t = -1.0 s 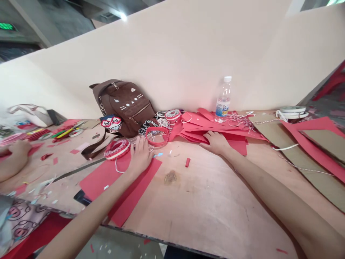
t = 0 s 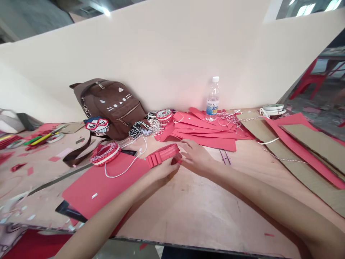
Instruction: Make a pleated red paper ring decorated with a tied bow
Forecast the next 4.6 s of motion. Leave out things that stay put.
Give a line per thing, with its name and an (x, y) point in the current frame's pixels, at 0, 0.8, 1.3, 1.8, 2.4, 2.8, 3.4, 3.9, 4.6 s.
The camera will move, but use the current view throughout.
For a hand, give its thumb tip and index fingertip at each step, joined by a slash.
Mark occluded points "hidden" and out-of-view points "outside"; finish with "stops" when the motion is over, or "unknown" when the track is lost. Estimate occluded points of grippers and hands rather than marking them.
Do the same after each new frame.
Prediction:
red paper ring with pleats: (163, 155) (153, 152) (169, 144) (169, 148) (196, 113) (208, 109) (206, 112) (204, 113) (209, 107)
small red paper roll: hidden (183, 153) (185, 149) (189, 146) (220, 108) (217, 110) (213, 113) (210, 116) hidden
left hand: (183, 164)/(182, 161) (170, 148)/(170, 151) (170, 149)/(167, 143) (176, 154)/(177, 145) (215, 124)/(202, 107) (234, 122)/(217, 101) (228, 121)/(214, 103) (224, 123)/(213, 109) (197, 103)/(212, 101)
right hand: (181, 157)/(176, 144) (182, 160)/(180, 151) (186, 154)/(184, 144) (189, 149)/(185, 144) (218, 114)/(216, 105) (216, 116)/(232, 86) (212, 119)/(225, 97) (210, 120)/(221, 101) (211, 120)/(212, 107)

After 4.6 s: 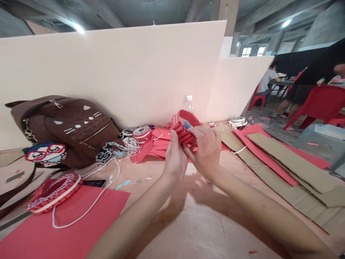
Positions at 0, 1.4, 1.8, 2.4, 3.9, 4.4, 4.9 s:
red paper ring with pleats: (185, 127) (182, 156) (186, 163) (181, 174) (183, 172) stops
left hand: (172, 127)/(186, 123) (161, 148)/(169, 159) (160, 155)/(173, 161) (163, 155)/(166, 169) (160, 153)/(165, 170) (160, 153)/(166, 168) (167, 154)/(165, 169)
right hand: (187, 141)/(186, 129) (187, 150)/(193, 138) (197, 151)/(199, 159) (186, 162)/(192, 165) (190, 164)/(195, 168) (191, 162)/(197, 169) (195, 161)/(199, 168)

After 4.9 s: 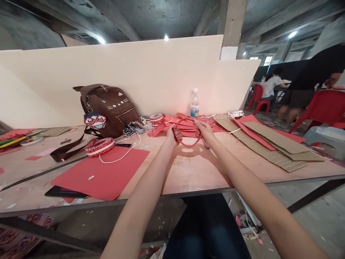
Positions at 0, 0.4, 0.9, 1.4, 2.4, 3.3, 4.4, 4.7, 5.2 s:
red paper ring with pleats: (187, 132) (189, 134) (191, 129) (186, 125) (196, 122) (186, 123) (190, 130) (192, 126) (192, 130)
left hand: (175, 124)/(174, 131) (173, 120)/(177, 130) (177, 120)/(181, 125) (172, 120)/(176, 122) (190, 125)/(190, 124) (187, 127)/(185, 128) (188, 129)/(188, 128) (190, 129)/(192, 128) (190, 127)/(192, 126)
right hand: (195, 121)/(198, 129) (194, 122)/(198, 129) (202, 117)/(200, 126) (207, 119)/(203, 124) (203, 124)/(200, 124) (198, 125)/(201, 129) (190, 131)/(189, 129) (194, 128)/(192, 125) (194, 128)/(191, 126)

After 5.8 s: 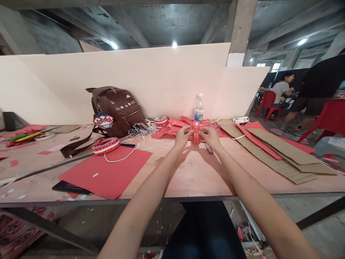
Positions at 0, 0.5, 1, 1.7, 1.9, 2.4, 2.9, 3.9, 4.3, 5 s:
red paper ring with pleats: (196, 133) (194, 133) (195, 131) (193, 129) (192, 130) (192, 128) (193, 127) (195, 128) (191, 127) (195, 129)

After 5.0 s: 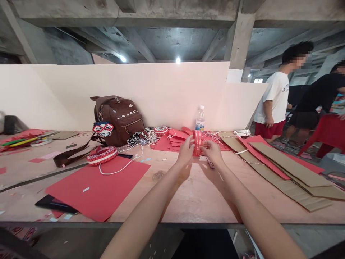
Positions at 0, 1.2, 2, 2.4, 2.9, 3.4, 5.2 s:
red paper ring with pleats: (197, 142) (199, 146) (199, 147) (194, 147) (189, 141) (192, 140) (177, 152)
left hand: (194, 146)/(196, 137) (196, 148)/(197, 146) (200, 146)/(198, 146) (195, 145)/(195, 145) (198, 146)/(198, 148) (197, 146)/(197, 146) (159, 146)/(162, 146)

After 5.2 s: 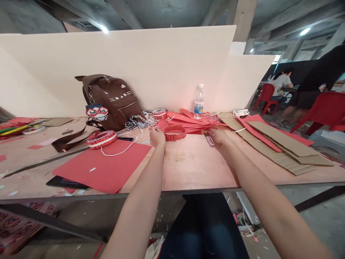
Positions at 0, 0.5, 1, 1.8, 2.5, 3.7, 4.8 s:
thin white tape backing strip: hidden hidden hidden (161, 114) (158, 110) (177, 96) hidden
left hand: (157, 128)/(159, 127) (157, 130)/(160, 129) (163, 119)/(167, 117) (158, 119)/(161, 118) (156, 113)/(157, 114) (176, 100)/(176, 97) (185, 151)/(188, 153)

